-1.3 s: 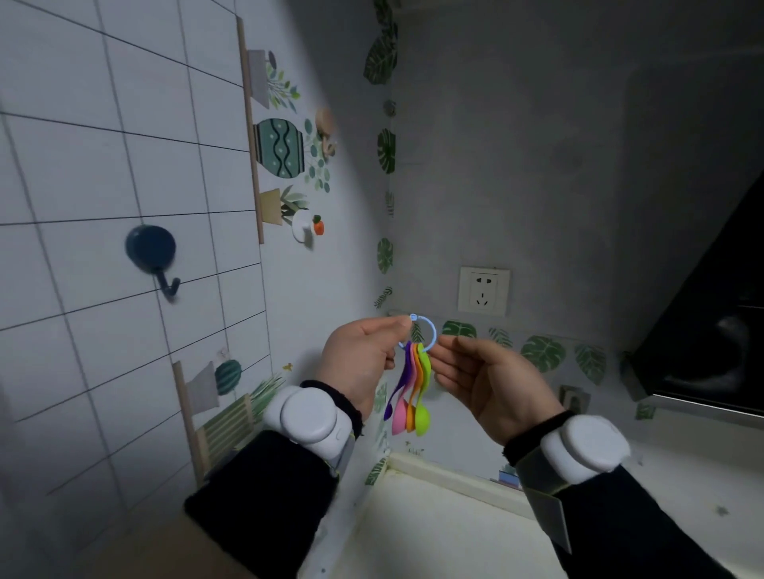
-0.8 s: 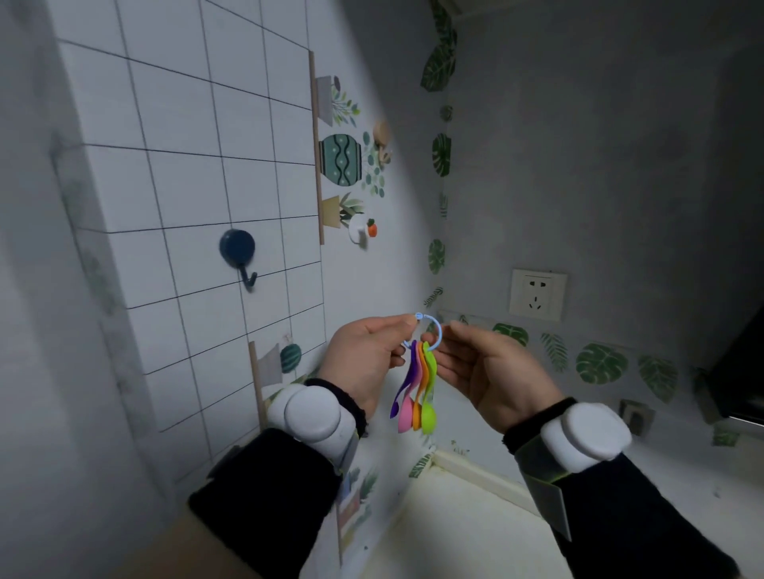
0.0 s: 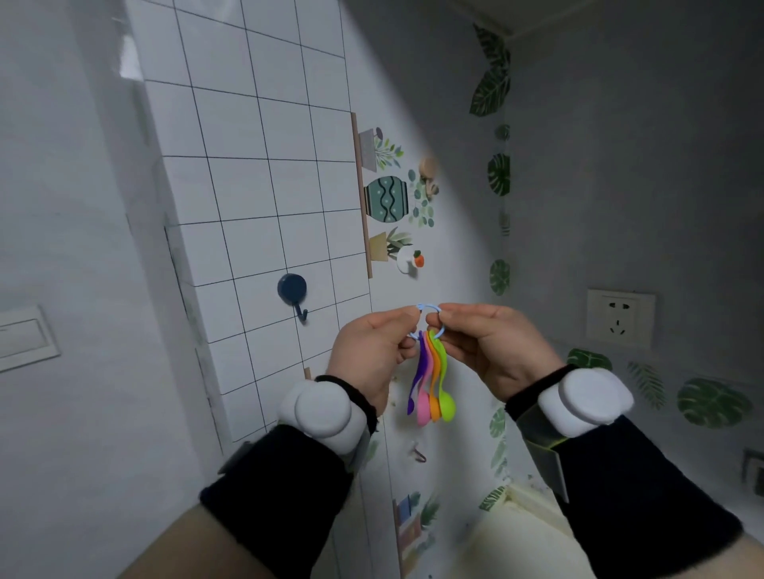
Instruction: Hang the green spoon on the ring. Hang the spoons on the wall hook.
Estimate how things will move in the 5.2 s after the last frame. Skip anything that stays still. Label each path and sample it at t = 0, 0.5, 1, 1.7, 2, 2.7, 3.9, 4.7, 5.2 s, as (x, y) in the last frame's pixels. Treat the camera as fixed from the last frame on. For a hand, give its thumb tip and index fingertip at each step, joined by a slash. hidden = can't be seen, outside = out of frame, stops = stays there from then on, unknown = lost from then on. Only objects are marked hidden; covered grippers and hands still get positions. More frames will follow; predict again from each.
colorful measuring spoons on a ring: (430, 368) (435, 331) (429, 309) (420, 302) (419, 311) stops
left hand: (414, 311)/(422, 315) (417, 277)/(429, 279) (413, 257)/(424, 259) (409, 260)/(404, 257) (408, 272)/(407, 272) (399, 291)/(416, 290) (579, 380)/(597, 388) (635, 565)/outside outside
right hand: (437, 315)/(433, 310) (439, 278)/(436, 273) (429, 256)/(424, 251) (421, 248)/(420, 244) (423, 260)/(416, 259) (444, 276)/(439, 283) (629, 397)/(616, 399) outside outside

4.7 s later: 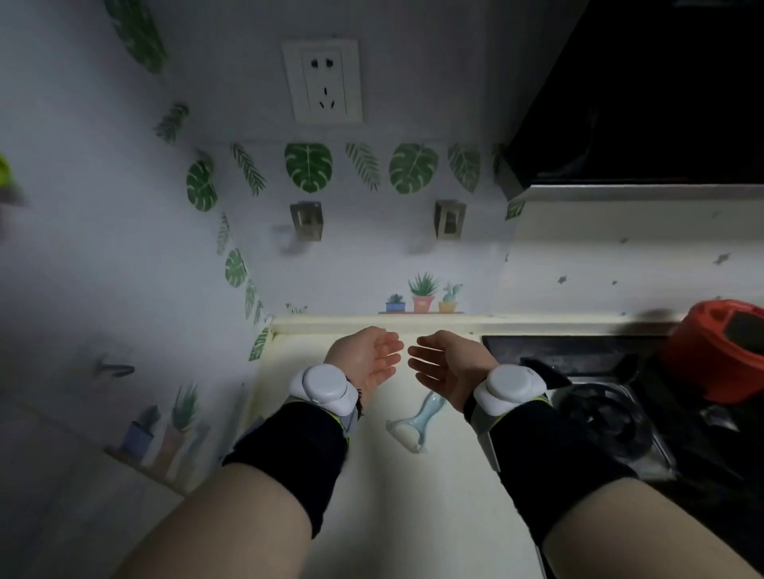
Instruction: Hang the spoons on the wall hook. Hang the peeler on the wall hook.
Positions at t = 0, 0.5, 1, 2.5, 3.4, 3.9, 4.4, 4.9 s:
light blue peeler: (418, 423) (418, 423) (418, 423) (378, 369) (303, 352) (167, 376) outside outside
left hand: (386, 332)/(400, 338) (388, 377)/(400, 384) (402, 402)/(402, 412) (339, 344)/(367, 362) (270, 333)/(298, 341) (127, 359)/(161, 360) outside unknown
right hand: (424, 342)/(415, 345) (434, 395)/(430, 399) (427, 406)/(425, 412) (403, 349)/(387, 353) (309, 324)/(304, 333) (161, 340)/(149, 361) outside unknown

